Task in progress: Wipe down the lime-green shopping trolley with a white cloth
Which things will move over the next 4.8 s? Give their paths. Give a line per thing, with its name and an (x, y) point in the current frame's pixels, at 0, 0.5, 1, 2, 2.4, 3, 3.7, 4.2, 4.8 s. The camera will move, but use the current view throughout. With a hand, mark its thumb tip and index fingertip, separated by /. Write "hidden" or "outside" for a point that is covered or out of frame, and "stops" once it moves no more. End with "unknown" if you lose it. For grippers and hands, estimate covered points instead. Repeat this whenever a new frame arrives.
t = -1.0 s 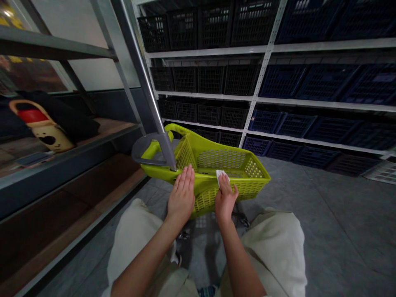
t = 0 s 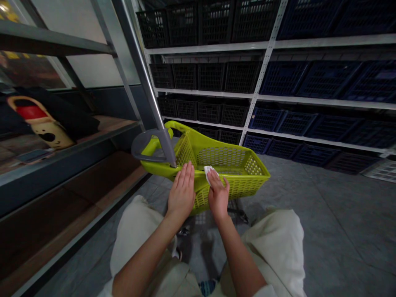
white cloth: (209, 172) (196, 170) (204, 170) (221, 173) (197, 171) (196, 169) (200, 170) (196, 169) (196, 170)
right hand: (214, 188)/(205, 172) (200, 186)/(190, 171) (209, 186)/(201, 169) (224, 189)/(218, 173) (201, 188)/(193, 171) (199, 186)/(190, 170) (206, 187)/(197, 171) (200, 186)/(192, 170) (201, 186)/(193, 171)

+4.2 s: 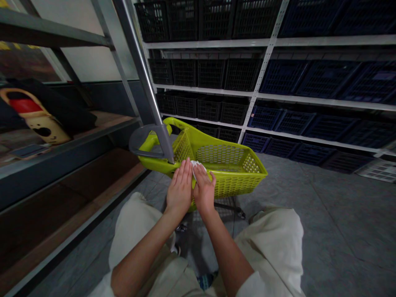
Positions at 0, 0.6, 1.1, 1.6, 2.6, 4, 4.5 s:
lime-green shopping trolley: (203, 159) (203, 159) (203, 160) (202, 159) (202, 159) (191, 162) (191, 163)
white cloth: (196, 166) (197, 167) (221, 171) (216, 170) (196, 167) (239, 178) (235, 177)
left hand: (190, 182)/(192, 163) (189, 183)/(191, 163) (190, 185)/(191, 164) (190, 185)/(190, 164) (190, 183)/(189, 164) (204, 185)/(206, 169) (204, 187)/(206, 169)
right hand: (201, 182)/(193, 166) (201, 182)/(194, 167) (223, 186)/(218, 169) (221, 186)/(215, 170) (199, 183)/(193, 167) (241, 192)/(237, 177) (240, 192)/(234, 177)

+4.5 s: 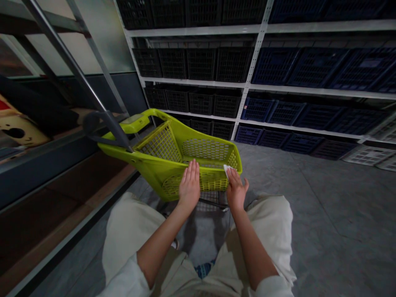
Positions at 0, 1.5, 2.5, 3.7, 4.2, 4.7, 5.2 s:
white cloth: (227, 169) (221, 169) (235, 170) (203, 165) (238, 169) (212, 166) (222, 166)
right hand: (232, 184)/(226, 169) (228, 183)/(221, 169) (239, 184)/(235, 170) (207, 178)/(199, 165) (241, 182)/(237, 168) (221, 181)/(211, 167) (225, 180)/(219, 166)

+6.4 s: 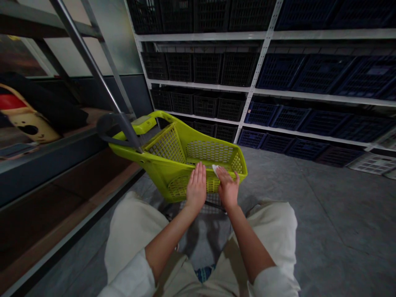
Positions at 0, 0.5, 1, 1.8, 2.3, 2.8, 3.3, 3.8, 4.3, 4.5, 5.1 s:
white cloth: (215, 168) (223, 168) (233, 171) (218, 170) (222, 169) (232, 172) (206, 168) (240, 173) (211, 168) (239, 174) (213, 169)
right hand: (224, 183)/(214, 169) (226, 183)/(221, 167) (239, 186)/(233, 172) (225, 185)/(217, 170) (225, 183)/(218, 168) (239, 186)/(232, 173) (212, 181)/(203, 167) (246, 186)/(240, 174) (219, 182)/(209, 168) (245, 186)/(238, 174) (223, 183)/(213, 169)

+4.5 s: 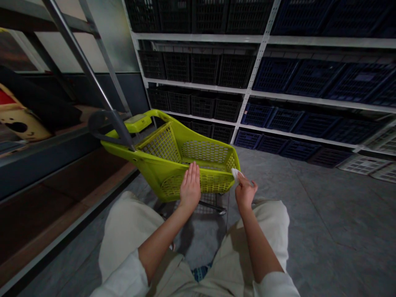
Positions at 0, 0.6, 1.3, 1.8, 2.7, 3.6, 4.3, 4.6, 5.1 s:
white cloth: (235, 173) (210, 169) (227, 185) (187, 193) (188, 189) (215, 173) (208, 175) (203, 177) (218, 172)
left hand: (197, 184)/(198, 165) (196, 182)/(197, 165) (188, 185)/(188, 164) (179, 200)/(183, 180) (180, 213)/(181, 190) (183, 209)/(184, 188) (183, 208)/(184, 188) stops
right hand: (240, 185)/(234, 173) (219, 183)/(209, 169) (236, 198)/(226, 185) (196, 205)/(181, 195) (201, 203)/(186, 191) (223, 189)/(213, 175) (218, 190)/(207, 177) (211, 191)/(201, 177) (226, 186)/(217, 172)

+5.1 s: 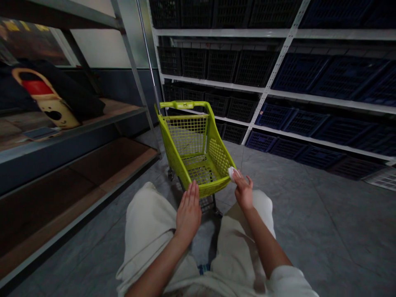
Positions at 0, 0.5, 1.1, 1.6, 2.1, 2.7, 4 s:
white cloth: (232, 172) (207, 181) (201, 183) (226, 174) (223, 174) (206, 180) (207, 179)
right hand: (239, 188)/(231, 173) (219, 198)/(205, 183) (206, 202)/(196, 185) (231, 191)/(224, 173) (232, 190)/(222, 175) (216, 197)/(203, 182) (213, 196)/(205, 179)

